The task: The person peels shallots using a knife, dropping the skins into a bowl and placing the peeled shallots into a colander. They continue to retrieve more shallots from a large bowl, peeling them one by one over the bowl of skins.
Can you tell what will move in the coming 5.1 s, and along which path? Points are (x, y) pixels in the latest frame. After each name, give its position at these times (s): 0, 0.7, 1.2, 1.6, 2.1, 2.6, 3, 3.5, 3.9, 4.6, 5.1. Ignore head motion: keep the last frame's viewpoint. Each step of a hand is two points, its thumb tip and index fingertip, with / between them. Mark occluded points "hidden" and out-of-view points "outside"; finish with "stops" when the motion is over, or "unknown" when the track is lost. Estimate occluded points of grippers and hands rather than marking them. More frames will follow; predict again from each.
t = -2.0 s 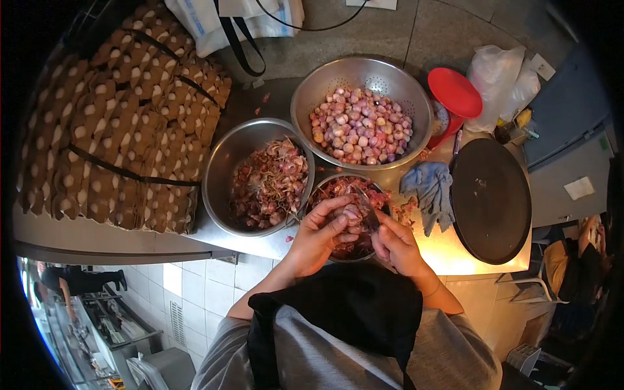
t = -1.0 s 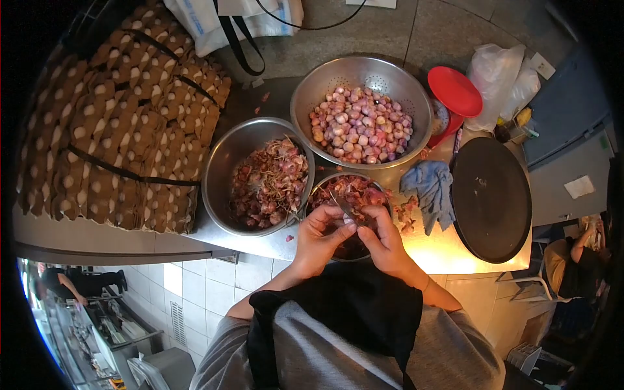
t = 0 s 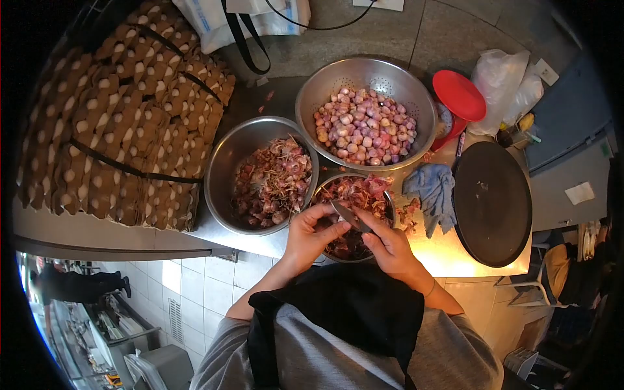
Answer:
small paring knife: (357, 223) (359, 217) (359, 218) (365, 216) (356, 216) (368, 209) (360, 215) (372, 208) (349, 218) (363, 209) (360, 206)
pale purple shallot: (342, 216) (348, 215) (346, 214) (348, 214) (348, 211) (349, 217) (341, 209) (344, 205) (339, 205) (344, 204) (347, 203)
left hand: (345, 226)/(345, 208) (348, 224)/(347, 208) (351, 223)/(338, 189) (350, 223)/(340, 193) (347, 218)/(343, 202) (343, 221)/(347, 204) (340, 216)/(340, 200) (336, 210)/(339, 197) (339, 215)/(333, 193) (338, 211)/(334, 192) (345, 213)/(339, 192)
right hand: (365, 237)/(360, 213) (368, 234)/(361, 212) (367, 233)/(361, 215) (371, 226)/(363, 209) (367, 229)/(361, 205) (374, 221)/(370, 201) (368, 231)/(361, 208) (374, 220)/(368, 201) (360, 233)/(356, 207) (370, 226)/(366, 203) (368, 224)/(359, 211)

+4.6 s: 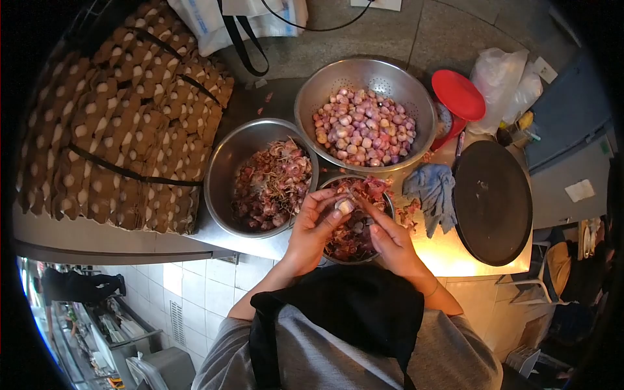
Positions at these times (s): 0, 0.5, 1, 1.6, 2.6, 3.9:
small paring knife: (364, 211) (361, 208) (361, 207) (368, 211) (367, 207) (351, 233)
left hand: (339, 214)/(334, 194) (346, 215)/(339, 194) (349, 218)/(344, 200) (341, 213)/(345, 198) (273, 127)/(276, 118) (268, 173)/(262, 166)
right hand: (371, 228)/(366, 204) (369, 226)/(359, 212) (369, 222)/(365, 202) (375, 228)/(367, 202) (372, 223)/(369, 199) (359, 245)/(352, 221)

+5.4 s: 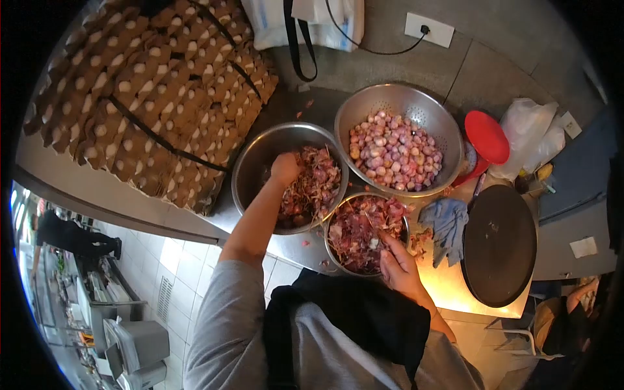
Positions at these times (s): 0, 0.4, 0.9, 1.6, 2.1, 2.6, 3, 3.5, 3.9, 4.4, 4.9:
small paring knife: (381, 240) (385, 230) (377, 242) (387, 228) (384, 227) (394, 229) (375, 236) (391, 223) (377, 236) stops
pink shallot: hidden (318, 178) (364, 229) (377, 230) (374, 232) (371, 224) (367, 230) (375, 236) (366, 226) stops
left hand: (301, 166)/(297, 160) (322, 175)/(326, 167) (365, 230)/(361, 222) (367, 226)/(366, 220) (373, 233)/(370, 225) (362, 222)/(366, 213) (366, 230)/(364, 221) (374, 240)/(375, 224) (368, 234)/(368, 219) (369, 235)/(371, 221) (368, 235)/(371, 223)
right hand: (383, 253)/(378, 233) (386, 247)/(383, 224) (380, 259)/(380, 233) (393, 239)/(390, 230) (391, 244)/(386, 234) (396, 247)/(396, 221) (380, 253)/(383, 228) (399, 235)/(391, 227) (384, 252)/(380, 228) stops

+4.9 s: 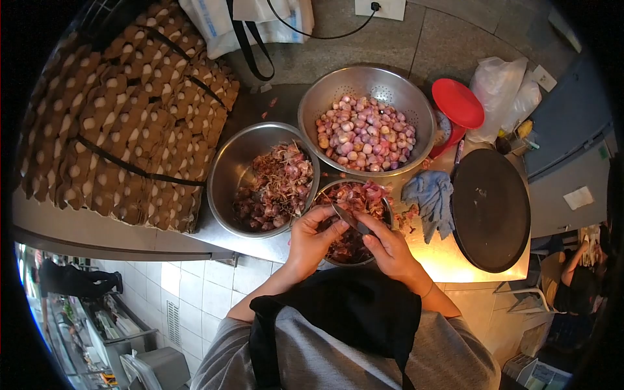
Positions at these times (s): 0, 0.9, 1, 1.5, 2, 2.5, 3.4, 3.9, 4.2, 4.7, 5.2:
small paring knife: (357, 224) (365, 217) (364, 216) (366, 216) (353, 222) (364, 211) (363, 211) (356, 220) (363, 218) (352, 223) (356, 217)
left hand: (346, 223)/(346, 211) (353, 228)/(350, 206) (351, 223)/(348, 204) (344, 218)/(346, 206) (345, 222)/(347, 208) (345, 219)/(346, 205) (345, 218)/(341, 199) (340, 214)/(343, 201) (343, 217)/(342, 197) (346, 223)/(328, 187) (348, 226)/(323, 183)
right hand: (366, 238)/(361, 214) (375, 227)/(362, 212) (374, 227)/(363, 211) (373, 235)/(363, 213) (365, 237)/(359, 212) (373, 226)/(368, 201) (372, 226)/(367, 205) (367, 236)/(360, 211) (371, 233)/(361, 211) (365, 239)/(361, 210) (370, 233)/(365, 211)

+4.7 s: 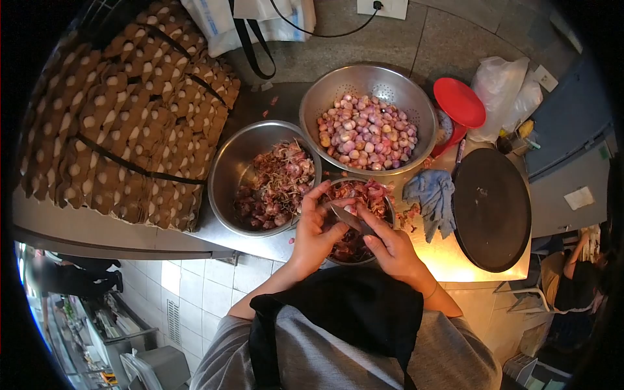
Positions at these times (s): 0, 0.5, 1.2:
left hand: (348, 222)/(330, 186) (350, 225)/(325, 182) (348, 217)/(342, 196)

